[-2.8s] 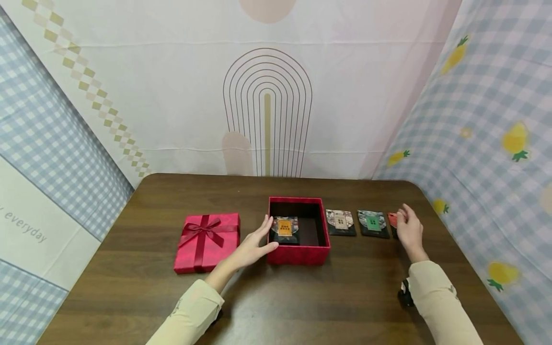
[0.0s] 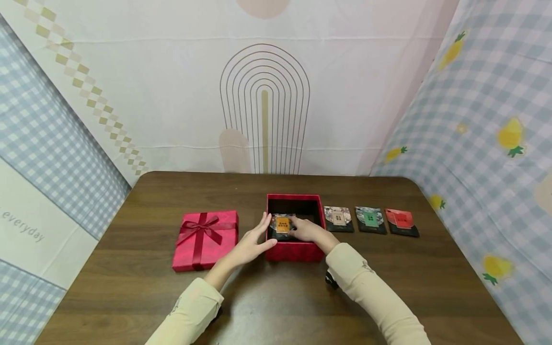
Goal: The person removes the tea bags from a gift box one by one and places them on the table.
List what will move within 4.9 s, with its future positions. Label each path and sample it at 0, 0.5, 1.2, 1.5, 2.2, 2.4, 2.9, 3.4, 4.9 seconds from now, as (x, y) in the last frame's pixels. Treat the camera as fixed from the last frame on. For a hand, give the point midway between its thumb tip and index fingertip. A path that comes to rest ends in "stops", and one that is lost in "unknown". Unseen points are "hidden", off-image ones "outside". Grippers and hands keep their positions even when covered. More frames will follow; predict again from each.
orange-label tea bag: (282, 226) (280, 224) (278, 219) (280, 217) (291, 206) (298, 204) (316, 208) (332, 214) (344, 249)
right hand: (289, 224) (289, 219) (284, 219) (287, 217) (302, 207) (309, 206) (327, 210) (343, 216) (354, 249)

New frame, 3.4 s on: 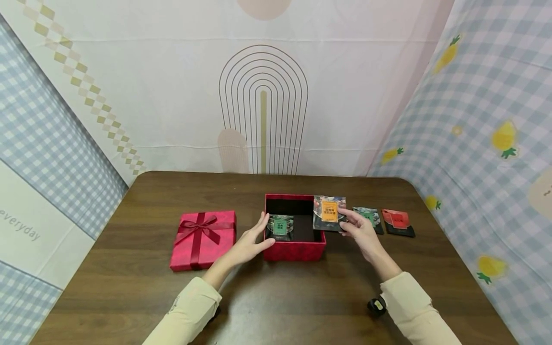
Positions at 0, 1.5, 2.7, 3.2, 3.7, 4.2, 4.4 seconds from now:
orange-label tea bag: (329, 213) (341, 248) (333, 248) stops
right hand: (340, 215) (351, 248) (351, 242) (340, 208) (304, 198) (289, 207) (288, 214)

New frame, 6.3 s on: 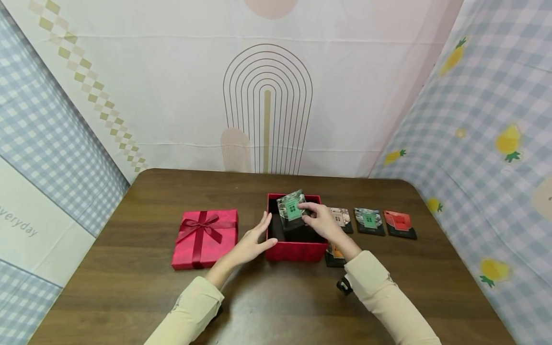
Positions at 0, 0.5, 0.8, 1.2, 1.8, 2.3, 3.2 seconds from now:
green-label tea bag: (292, 209) (308, 204) (318, 203) (334, 205) (358, 214) (378, 235) (377, 251)
right hand: (302, 211) (317, 206) (328, 205) (344, 207) (368, 217) (387, 237) (386, 255)

